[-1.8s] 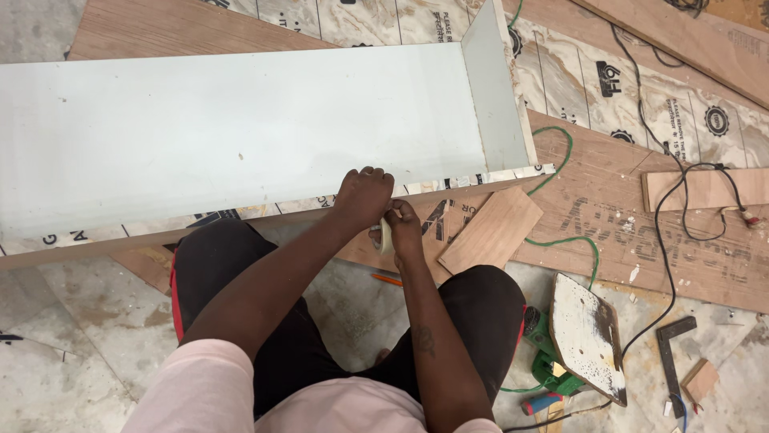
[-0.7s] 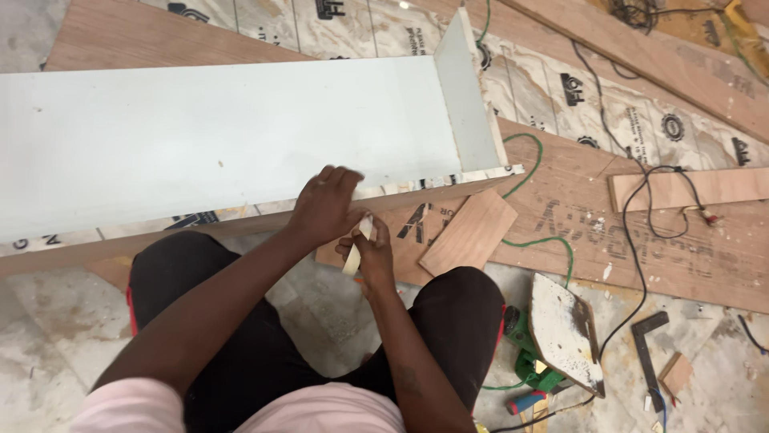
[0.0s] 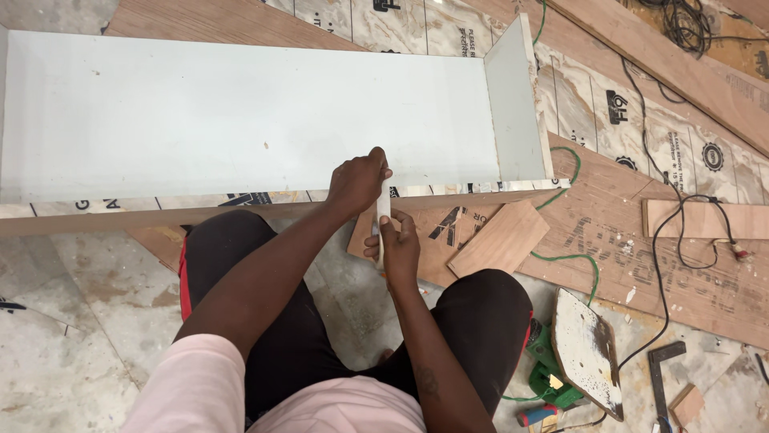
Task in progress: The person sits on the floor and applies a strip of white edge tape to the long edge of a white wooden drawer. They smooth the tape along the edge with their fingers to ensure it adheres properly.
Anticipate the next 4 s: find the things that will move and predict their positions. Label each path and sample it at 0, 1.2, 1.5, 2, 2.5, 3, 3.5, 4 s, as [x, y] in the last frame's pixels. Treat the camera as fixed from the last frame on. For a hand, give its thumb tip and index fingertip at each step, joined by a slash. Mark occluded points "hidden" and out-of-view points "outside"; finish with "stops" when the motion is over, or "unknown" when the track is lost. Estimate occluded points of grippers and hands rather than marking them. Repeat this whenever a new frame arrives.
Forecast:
roll of cream masking tape: [380, 241] [380, 238] [380, 238] [377, 239] [377, 238] [362, 242] [424, 239] [457, 213]
left hand: [388, 167]/[379, 170] [389, 162]/[380, 166] [390, 188]/[379, 188] [392, 208]/[378, 194] [382, 208]/[375, 193] [375, 202]/[378, 193] [384, 206]/[376, 197] [385, 181]/[361, 200]
right hand: [384, 217]/[386, 211] [387, 208]/[382, 214] [385, 204]/[378, 213] [382, 209]/[375, 211] [383, 212]/[375, 208] [386, 225]/[380, 221] [436, 221]/[443, 220] [464, 205]/[478, 205]

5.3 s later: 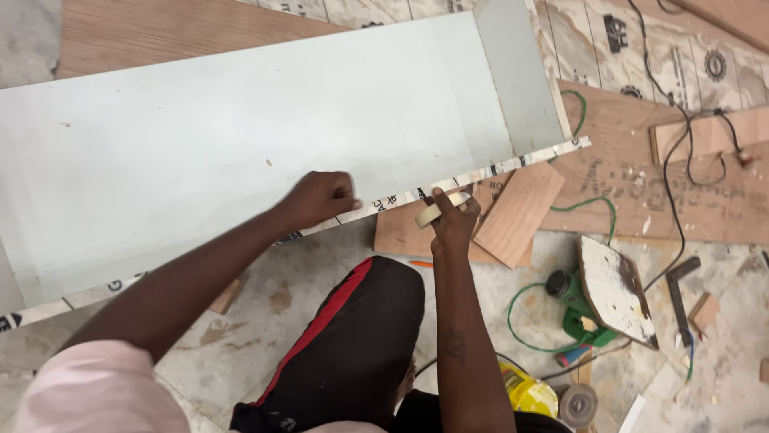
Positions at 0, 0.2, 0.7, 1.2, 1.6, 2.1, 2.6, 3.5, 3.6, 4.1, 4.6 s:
roll of cream masking tape: [441, 209] [437, 206] [438, 225] [404, 253] [388, 264] [385, 250] [385, 247] [381, 244] [381, 244] [382, 240] [376, 239]
left hand: [357, 206]/[344, 204] [387, 197]/[377, 196] [385, 191]/[364, 192] [374, 208]/[355, 216] [387, 233]/[375, 234] [377, 177]/[367, 179] [381, 172]/[371, 175] [376, 165]/[367, 172] [375, 166]/[366, 171] [377, 190]/[365, 189] [383, 211]/[373, 196]
right hand: [436, 188]/[457, 185] [431, 189]/[457, 184] [432, 213]/[452, 201] [397, 253]/[407, 217] [378, 263]/[387, 216] [387, 226]/[383, 217] [389, 221]/[380, 220] [384, 216]/[375, 215] [383, 215]/[375, 216] [378, 206]/[372, 214] [378, 208]/[369, 213]

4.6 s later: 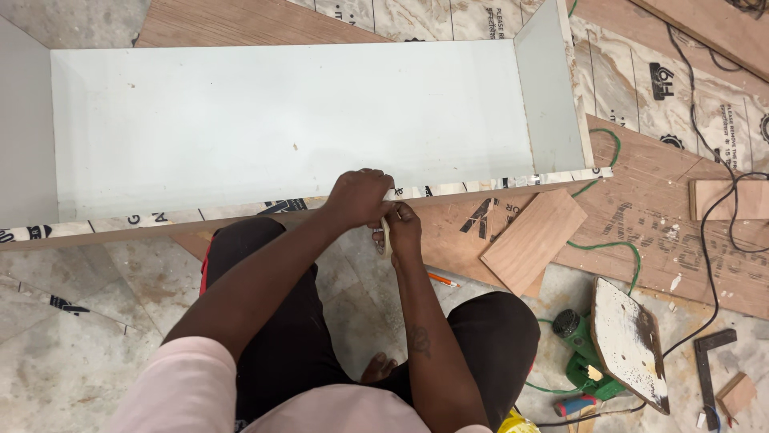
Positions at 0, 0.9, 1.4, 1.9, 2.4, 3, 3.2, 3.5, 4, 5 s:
roll of cream masking tape: [382, 235] [366, 236] [397, 254] [383, 250] [372, 242] [375, 240] [378, 235] [365, 236] stops
left hand: [391, 206]/[384, 190] [383, 202]/[380, 191] [374, 203]/[388, 178] [360, 205]/[355, 191] [345, 195]/[325, 197] [381, 216]/[372, 211] [379, 193]/[369, 194] [372, 164]/[361, 166] [370, 162]/[361, 164] [377, 195]/[364, 187]
right hand: [389, 204]/[380, 208] [385, 210]/[380, 209] [404, 236]/[411, 231] [379, 236]/[392, 223] [362, 240]/[381, 217] [366, 235]/[398, 201] [374, 222]/[396, 204] [373, 211]/[372, 205] [373, 212]/[366, 213] [368, 204]/[366, 212]

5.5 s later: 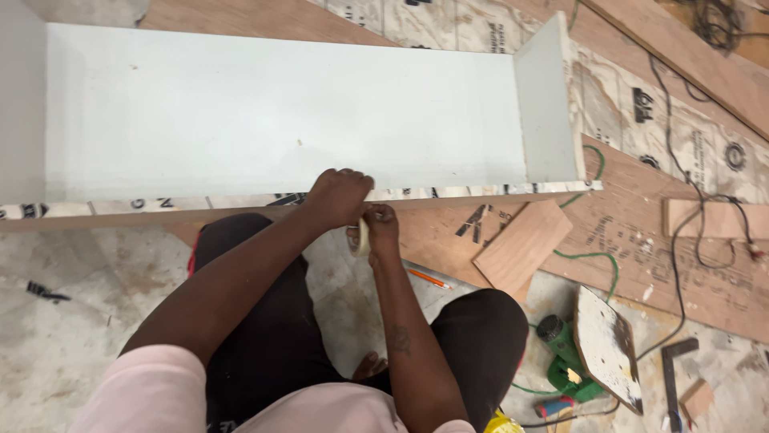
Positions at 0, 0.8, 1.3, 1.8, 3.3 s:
roll of cream masking tape: [359, 236] [343, 236] [423, 232] [469, 180] [473, 197]
left hand: [366, 207]/[361, 193] [351, 204]/[350, 192] [346, 193]/[347, 180] [350, 200]/[344, 193] [412, 225]/[404, 214]
right hand: [365, 208]/[367, 207] [358, 205]/[350, 205] [417, 220]/[431, 214] [437, 192]/[442, 172] [441, 219]/[455, 201]

